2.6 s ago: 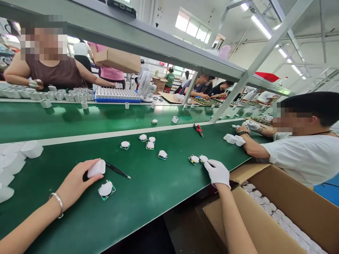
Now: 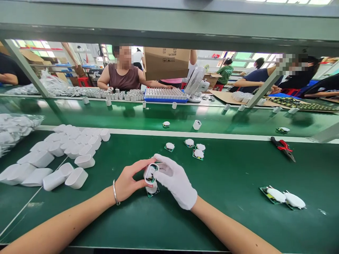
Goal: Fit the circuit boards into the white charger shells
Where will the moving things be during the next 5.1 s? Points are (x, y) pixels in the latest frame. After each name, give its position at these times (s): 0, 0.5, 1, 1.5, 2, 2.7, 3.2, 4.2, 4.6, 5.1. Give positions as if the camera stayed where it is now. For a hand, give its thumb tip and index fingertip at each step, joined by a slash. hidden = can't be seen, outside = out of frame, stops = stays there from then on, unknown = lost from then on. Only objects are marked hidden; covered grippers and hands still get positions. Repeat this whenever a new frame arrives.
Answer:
white charger shell: (151, 174) (151, 174) (148, 174) (145, 164) (144, 163) (144, 164) (145, 164) (143, 162) (138, 157) (140, 159)
green circuit board with white pad: (153, 174) (152, 175) (154, 174) (172, 170) (247, 195) (264, 197) stops
green circuit board with white pad: (152, 190) (152, 190) (152, 190) (152, 190) (152, 190) (152, 190) (152, 190) (149, 181) (150, 181) (155, 183)
left hand: (152, 181)/(154, 160) (152, 180)/(155, 161) (152, 182)/(156, 162) (147, 170)/(149, 155) (148, 169)/(147, 156) (148, 171)/(147, 156) (148, 170)/(147, 157) (145, 166)/(145, 154) (142, 160)/(141, 149) (141, 163)/(144, 151)
right hand: (154, 171)/(154, 154) (154, 172)/(154, 155) (155, 175)/(151, 171) (181, 171)/(178, 168) (253, 203)/(253, 200) (268, 212)/(269, 207) (259, 194)/(272, 193) (144, 190)/(148, 175) (150, 188)/(148, 168) (152, 186)/(151, 176)

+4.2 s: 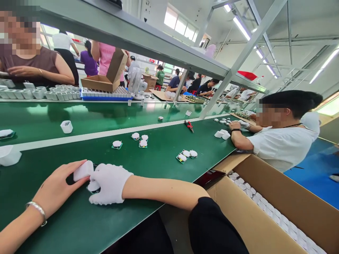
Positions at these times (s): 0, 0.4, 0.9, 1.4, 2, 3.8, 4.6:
white charger shell: (84, 171) (75, 167) (79, 168) (81, 169) (81, 174) (75, 173) (87, 176)
green circuit board with white pad: (94, 186) (94, 187) (100, 186) (98, 194) (90, 170) (83, 170) (91, 173)
green circuit board with white pad: (5, 134) (5, 134) (5, 134) (5, 134) (5, 134) (19, 146) hidden
left hand: (87, 174)/(86, 161) (81, 169)/(78, 157) (80, 173)/(82, 157) (84, 173)/(84, 158) (88, 177)/(86, 161) (14, 155)/(29, 153) (93, 181)/(92, 163)
right hand: (88, 199)/(91, 182) (95, 193)/(90, 174) (97, 190)/(95, 181) (100, 199)/(101, 196) (101, 172)/(91, 163) (84, 173)/(79, 165) (98, 172)/(92, 158)

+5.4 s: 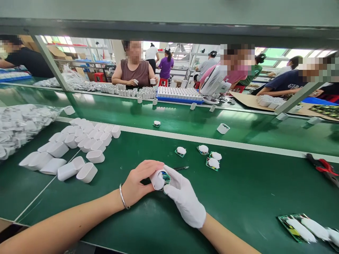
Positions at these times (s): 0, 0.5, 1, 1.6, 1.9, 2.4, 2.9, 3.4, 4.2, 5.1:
white charger shell: (157, 179) (160, 179) (160, 183) (163, 190) (163, 188) (158, 182) (153, 187) (151, 183) (155, 184) (158, 180)
green circuit board with white pad: (163, 180) (162, 178) (161, 185) (163, 192) (164, 188) (159, 183) (153, 187) (151, 182) (155, 183) (159, 180)
green circuit board with white pad: (157, 123) (157, 123) (157, 123) (157, 123) (157, 123) (157, 123) (157, 123) (112, 116) (145, 153) (145, 153)
black tweezers: (181, 168) (181, 168) (181, 168) (181, 168) (181, 168) (174, 169) (187, 149) (181, 155) (184, 170) (180, 169)
left hand: (161, 182)/(165, 170) (164, 187)/(166, 169) (164, 191)/(168, 176) (166, 207)/(174, 191) (164, 205)/(173, 178) (160, 192)/(168, 175) (162, 201)/(159, 174) (121, 111)/(119, 108) (156, 191)/(162, 166) (162, 185)/(161, 180)
right hand: (162, 184)/(156, 165) (159, 178)/(156, 171) (162, 188)/(155, 182) (163, 194)/(156, 190) (172, 184)/(171, 158) (176, 168)/(170, 160) (179, 155)/(181, 149) (175, 154)/(175, 155) (176, 163)/(177, 165) (172, 164)/(173, 166)

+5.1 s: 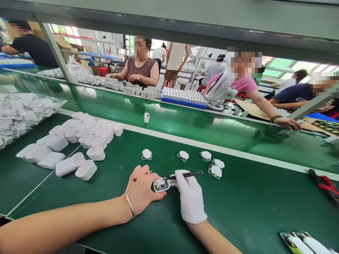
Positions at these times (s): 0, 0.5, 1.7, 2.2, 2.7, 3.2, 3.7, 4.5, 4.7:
white charger shell: (161, 185) (161, 185) (162, 186) (154, 192) (180, 128) (172, 129) stops
green circuit board with white pad: (162, 185) (161, 185) (162, 185) (155, 189) (165, 153) (173, 128) stops
green circuit board with white pad: (147, 155) (147, 155) (147, 155) (147, 155) (147, 155) (145, 155) (167, 175) (167, 188) (169, 187)
black tweezers: (184, 175) (181, 173) (185, 174) (159, 195) (183, 125) (180, 168) stops
white charger shell: (118, 130) (118, 130) (118, 130) (118, 130) (118, 130) (111, 129) (145, 151) (153, 180) (155, 181)
left hand: (163, 189)/(162, 184) (164, 189)/(161, 183) (163, 188)/(160, 183) (145, 152)/(145, 160) (121, 142)/(124, 135) (123, 134)/(121, 128) (150, 158)/(145, 147) (159, 179)/(155, 176) (156, 178)/(168, 167)
right hand: (176, 169)/(176, 171) (174, 168)/(174, 171) (178, 168)/(177, 171) (161, 196)/(156, 183) (180, 125)/(183, 124) (144, 156)/(149, 154) (175, 188)/(165, 174) (171, 197)/(177, 183) (170, 198)/(178, 187)

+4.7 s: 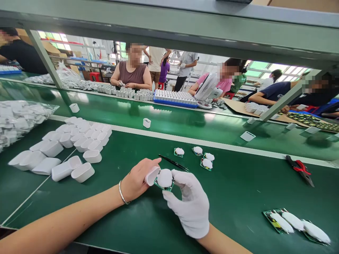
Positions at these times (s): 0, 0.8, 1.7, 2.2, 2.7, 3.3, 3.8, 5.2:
green circuit board with white pad: (165, 179) (158, 182) (159, 186) (164, 185) (163, 183) (163, 181) (163, 181) (166, 189)
white charger shell: (152, 176) (154, 179) (155, 182) (156, 178) (157, 178) (157, 178) (157, 177) (163, 185)
left hand: (152, 172)/(162, 161) (157, 181)/(165, 162) (159, 181)/(165, 168) (156, 174)/(165, 164) (151, 171)/(167, 162) (156, 172)/(167, 159) (153, 171)/(168, 160) (159, 178)/(173, 162)
right hand: (166, 188)/(172, 177) (160, 192)/(166, 178) (168, 191)/(170, 177) (168, 190)/(172, 176) (167, 187)/(169, 174) (167, 187)/(170, 172) (165, 185)/(169, 170) (165, 174)/(164, 183)

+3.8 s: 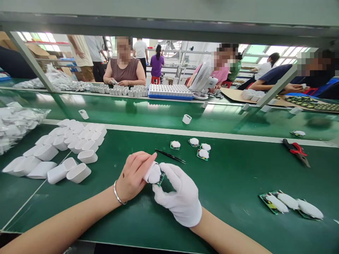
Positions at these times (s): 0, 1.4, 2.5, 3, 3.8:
green circuit board with white pad: (156, 175) (160, 182) (154, 177) (150, 171) (148, 170)
black tweezers: (170, 156) (170, 156) (170, 156) (166, 155) (182, 168)
white charger shell: (150, 171) (157, 178) (153, 175) (149, 171) (147, 170)
left hand: (146, 165)/(158, 153) (153, 172)/(165, 155) (163, 190)/(163, 158) (161, 177)/(158, 162) (163, 175)/(151, 165)
right hand: (158, 178)/(159, 163) (157, 168)/(157, 176) (156, 170)/(151, 170) (176, 159)/(172, 161) (164, 161)/(168, 161)

